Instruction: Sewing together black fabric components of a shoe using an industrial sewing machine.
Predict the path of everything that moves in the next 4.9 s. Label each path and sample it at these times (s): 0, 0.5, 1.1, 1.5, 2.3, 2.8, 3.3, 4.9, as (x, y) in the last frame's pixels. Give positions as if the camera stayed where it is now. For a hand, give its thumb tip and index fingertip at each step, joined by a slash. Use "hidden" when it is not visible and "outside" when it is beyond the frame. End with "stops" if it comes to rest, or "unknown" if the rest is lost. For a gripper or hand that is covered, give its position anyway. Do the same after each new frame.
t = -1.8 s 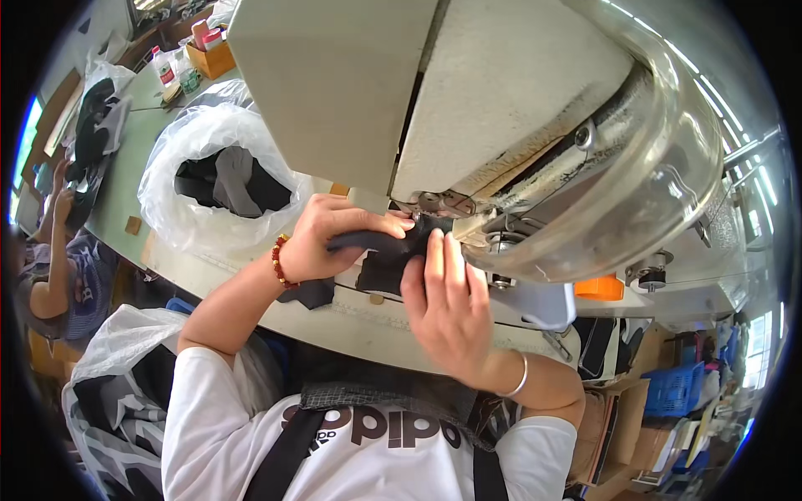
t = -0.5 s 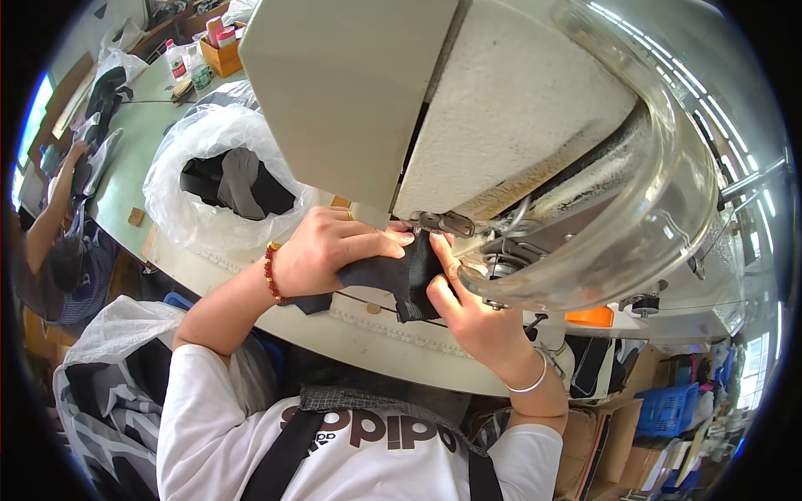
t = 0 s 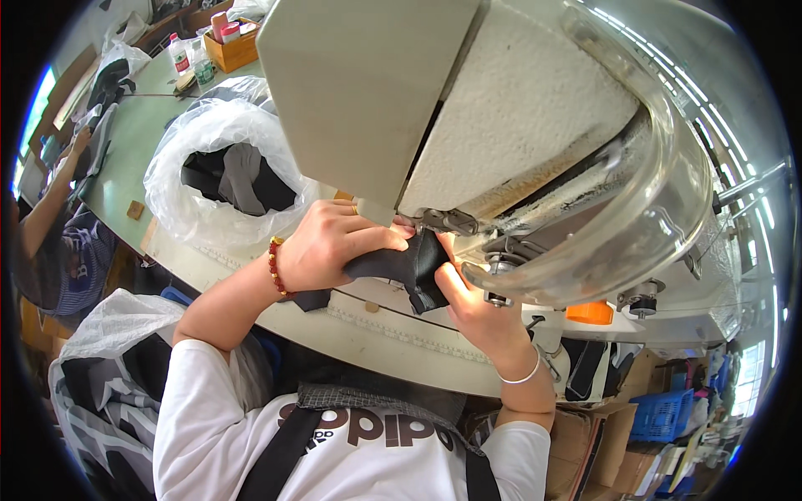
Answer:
black and grey shoe upper with heel patch: (414, 267) (410, 264) (403, 260) (405, 266) (409, 260) (410, 256) (409, 254) (423, 250)
left hand: (377, 263)/(401, 239) (374, 255)/(391, 240) (359, 270)/(378, 261) (356, 286)/(382, 281) (364, 262)/(395, 251) (368, 268)/(393, 262) (371, 264)/(386, 253) (380, 257)/(392, 250)
right hand: (472, 280)/(460, 276) (440, 286)/(432, 285) (434, 294)/(435, 303) (435, 292)/(433, 295) (446, 261)/(432, 254) (441, 271)/(427, 265) (428, 282)/(426, 286) (439, 278)/(433, 272)

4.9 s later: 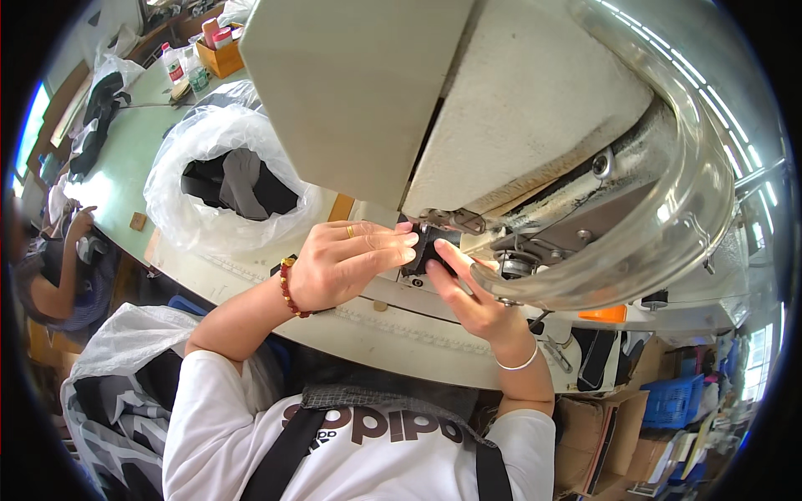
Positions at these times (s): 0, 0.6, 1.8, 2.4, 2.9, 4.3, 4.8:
left hand: (386, 257)/(398, 249) (384, 255)/(389, 252) (387, 277)/(398, 266) (393, 255)/(399, 246) (391, 261)/(408, 250) (408, 258)/(413, 250) (408, 264)/(414, 249)
right hand: (447, 275)/(440, 269) (443, 268)/(431, 264) (442, 274)/(429, 262) (444, 261)/(434, 245) (441, 265)/(432, 254) (435, 258)/(432, 252) (440, 263)/(433, 252)

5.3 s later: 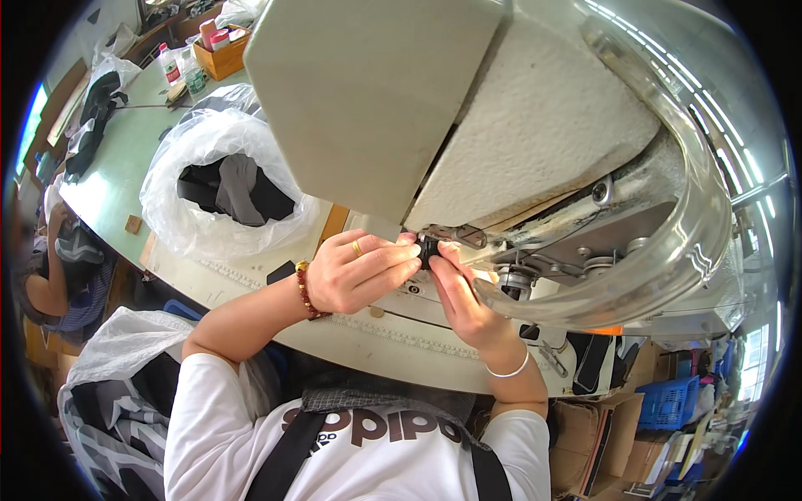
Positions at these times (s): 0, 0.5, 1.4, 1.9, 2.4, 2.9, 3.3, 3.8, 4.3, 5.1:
black and grey shoe upper with heel patch: (426, 249) (428, 250) (421, 249) (419, 248) (426, 253) (425, 253) (421, 253) (422, 251) (422, 247) (530, 378)
left hand: (398, 271)/(410, 259) (396, 266)/(411, 260) (394, 263)/(405, 254) (394, 258)/(410, 247) (386, 254)/(407, 245) (383, 252)/(406, 243) (387, 247)/(404, 240) (386, 251)/(403, 243) (386, 246)/(403, 239) (411, 397)/(428, 374)
right hand: (445, 271)/(437, 258) (468, 261)/(454, 242) (443, 259)/(456, 265) (482, 257)/(449, 257) (479, 276)/(451, 257) (475, 289)/(462, 256) (469, 292)/(464, 255) (452, 281)/(457, 248) (456, 267)/(457, 251) (500, 439)/(511, 422)

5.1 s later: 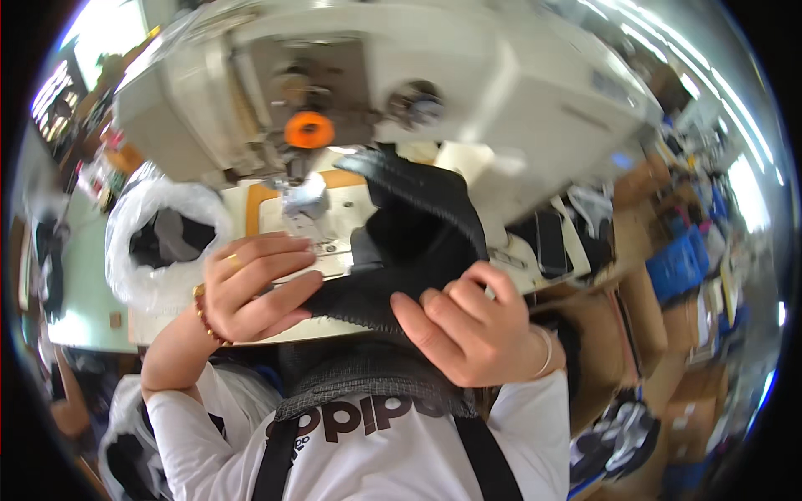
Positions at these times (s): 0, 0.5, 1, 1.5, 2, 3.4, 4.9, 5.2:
black and grey shoe upper with heel patch: (407, 250) (589, 346) hidden hidden hidden hidden hidden hidden
black and grey shoe upper: hidden hidden hidden hidden outside (329, 328) (334, 273) (327, 268)
left hand: (313, 310)/(306, 278) (327, 308)/(341, 300) (244, 259)/(247, 241) (149, 432)/(140, 423) outside (259, 229)/(262, 267) (309, 221)/(301, 213) (305, 216)/(291, 210)
right hand: (425, 327)/(408, 297) (629, 347)/(635, 325) (621, 327)/(631, 315) (427, 335)/(399, 321) (357, 323)/(349, 323) (381, 287)/(388, 265) (340, 212)/(330, 207) (335, 204)/(324, 199)

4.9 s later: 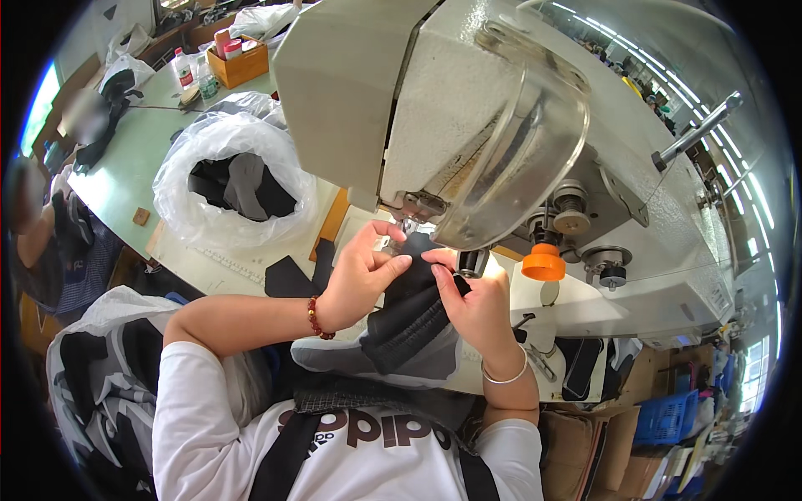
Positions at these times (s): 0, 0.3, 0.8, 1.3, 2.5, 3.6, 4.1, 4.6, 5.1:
black V-shaped fabric patch: (296, 278) (296, 278) (296, 278) (305, 288) (370, 315) (369, 310) stops
left hand: (403, 256)/(397, 242) (402, 250)/(390, 236) (306, 244)/(308, 238) (318, 265)/(337, 256) (385, 263)/(387, 265) (378, 263)/(392, 264) (377, 262)/(393, 261) stops
right hand: (440, 268)/(434, 258) (438, 256)/(430, 246) (447, 254)/(437, 239) (444, 252)/(432, 239) (432, 287)/(429, 269) (438, 306)/(442, 282) (443, 302)/(444, 281) (442, 302)/(443, 281) (434, 301)/(437, 279)

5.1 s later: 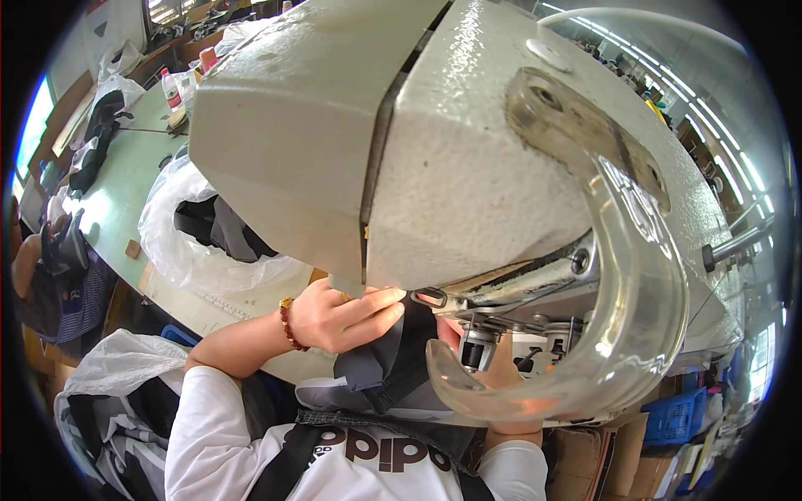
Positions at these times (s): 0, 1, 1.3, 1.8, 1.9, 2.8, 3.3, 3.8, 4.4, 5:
black and grey shoe upper: (406, 372) (408, 369) (407, 368) (402, 368) (404, 367) (411, 358) (422, 356) (432, 368) (420, 379) (420, 376)
black V-shaped fabric patch: (368, 358) (370, 353) (368, 351) (365, 346) (365, 348) (341, 339) (330, 324) (344, 338) (341, 332) (348, 345)
left hand: (370, 305)/(391, 307) (380, 306)/(392, 304) (377, 306)/(391, 302) (378, 310)/(391, 300) (379, 310)/(392, 301) (365, 306)/(387, 291) (390, 320)/(403, 319) (402, 336)/(391, 332) (395, 331)/(398, 321) (342, 310)/(354, 311)
right hand: (436, 340)/(438, 318) (447, 333)/(441, 301) (480, 315)/(446, 291) (444, 315)/(430, 287) (444, 313)/(425, 289) (455, 320)/(450, 305) (443, 323)/(456, 302) (449, 350)/(452, 331) (423, 362)/(420, 331) (432, 350)/(420, 335)

